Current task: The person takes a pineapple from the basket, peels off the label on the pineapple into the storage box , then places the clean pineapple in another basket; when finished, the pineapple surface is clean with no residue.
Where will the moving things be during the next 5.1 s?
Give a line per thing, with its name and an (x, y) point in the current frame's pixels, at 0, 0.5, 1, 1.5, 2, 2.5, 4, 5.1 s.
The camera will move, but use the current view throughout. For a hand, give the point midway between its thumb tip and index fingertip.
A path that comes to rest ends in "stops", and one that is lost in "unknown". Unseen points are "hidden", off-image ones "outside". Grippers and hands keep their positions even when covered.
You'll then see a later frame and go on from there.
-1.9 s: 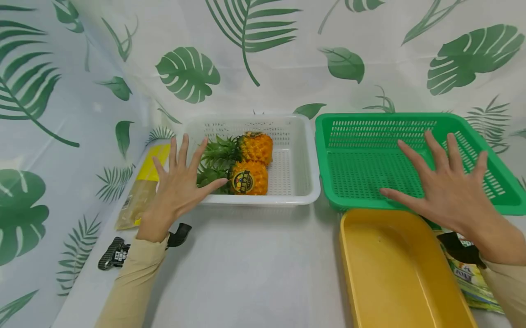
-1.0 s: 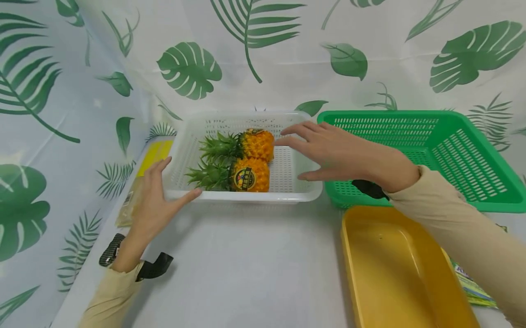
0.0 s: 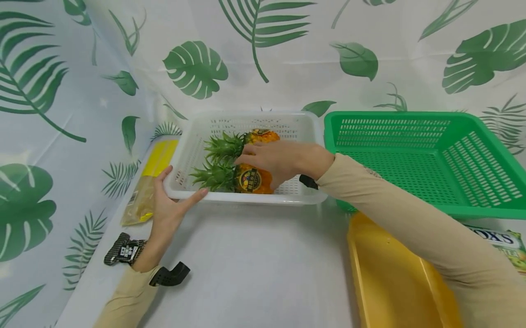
pineapple: (239, 179) (236, 178) (235, 179) (236, 178) (238, 179) (242, 171) (269, 232) (288, 247)
round black and gold label: (250, 180) (249, 181) (249, 181) (249, 181) (252, 181) (256, 174) (298, 236) (306, 250)
right hand: (259, 179) (258, 178) (257, 181) (257, 180) (259, 181) (263, 176) (300, 233) (308, 246)

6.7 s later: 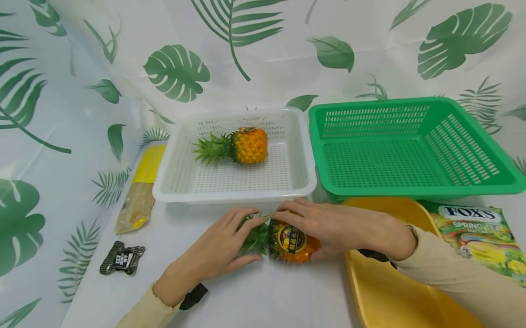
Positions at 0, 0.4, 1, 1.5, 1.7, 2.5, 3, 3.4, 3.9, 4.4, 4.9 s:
round black and gold label: (290, 240) (289, 238) (290, 235) (291, 231) (289, 232) (290, 235) (291, 236) (313, 239) (341, 242) (370, 246) (364, 251)
right hand: (297, 237) (295, 236) (302, 237) (298, 228) (293, 229) (293, 232) (292, 232) (298, 237) (349, 238) (382, 244) (373, 244)

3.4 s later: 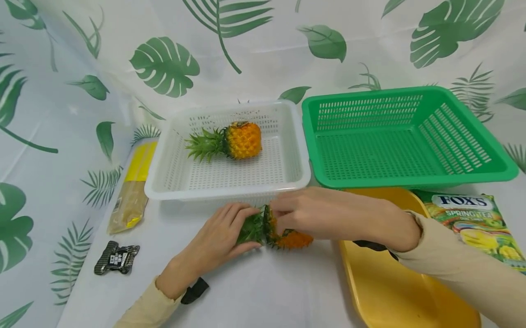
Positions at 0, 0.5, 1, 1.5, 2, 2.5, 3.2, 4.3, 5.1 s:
round black and gold label: (307, 233) (335, 235) (364, 238) (359, 243) stops
right hand: (293, 232) (342, 231) (376, 236) (367, 236) (364, 234) (361, 231) (363, 239) (306, 224) (296, 229)

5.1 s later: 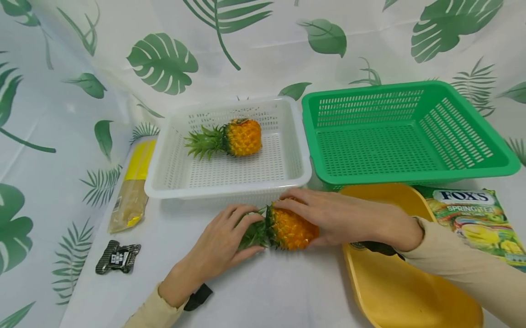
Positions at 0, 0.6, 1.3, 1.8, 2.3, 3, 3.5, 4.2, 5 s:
pineapple: (279, 227) (278, 226) (276, 230) (280, 237) (320, 234) (411, 165) (416, 136) (405, 139) (400, 153)
left hand: (273, 234) (273, 231) (273, 233) (276, 240) (245, 223) (312, 217) (344, 193) (348, 169) (347, 165)
right hand: (298, 226) (295, 227) (296, 231) (301, 239) (346, 236) (431, 172) (434, 137) (427, 142) (422, 155)

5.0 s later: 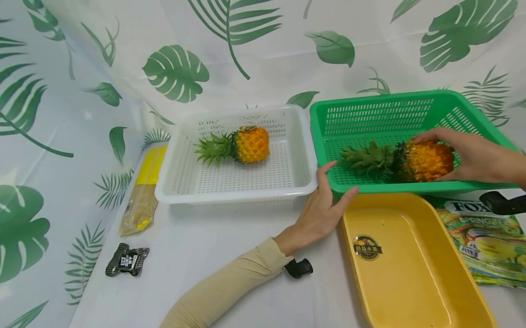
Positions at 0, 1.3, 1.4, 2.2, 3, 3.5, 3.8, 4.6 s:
left hand: (355, 172) (354, 174) (354, 173) (355, 174) (353, 174) (298, 204) (205, 178) (188, 180)
right hand: (432, 163) (421, 159) (421, 159) (421, 164) (401, 162) (378, 174) (357, 167) (277, 116)

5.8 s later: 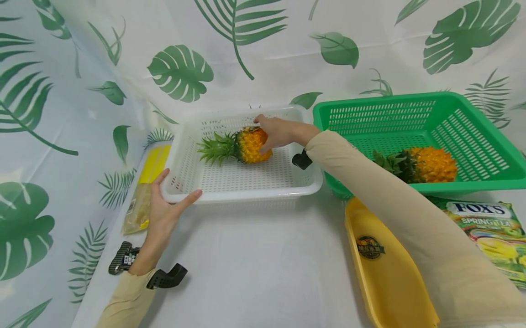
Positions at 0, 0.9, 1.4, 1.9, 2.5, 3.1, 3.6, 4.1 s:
pineapple: (243, 147) (241, 153) (241, 154) (240, 155) (240, 151) (243, 133) (252, 166) (268, 225)
right hand: (265, 137) (264, 148) (261, 151) (262, 153) (261, 149) (268, 134) (283, 167) (298, 221)

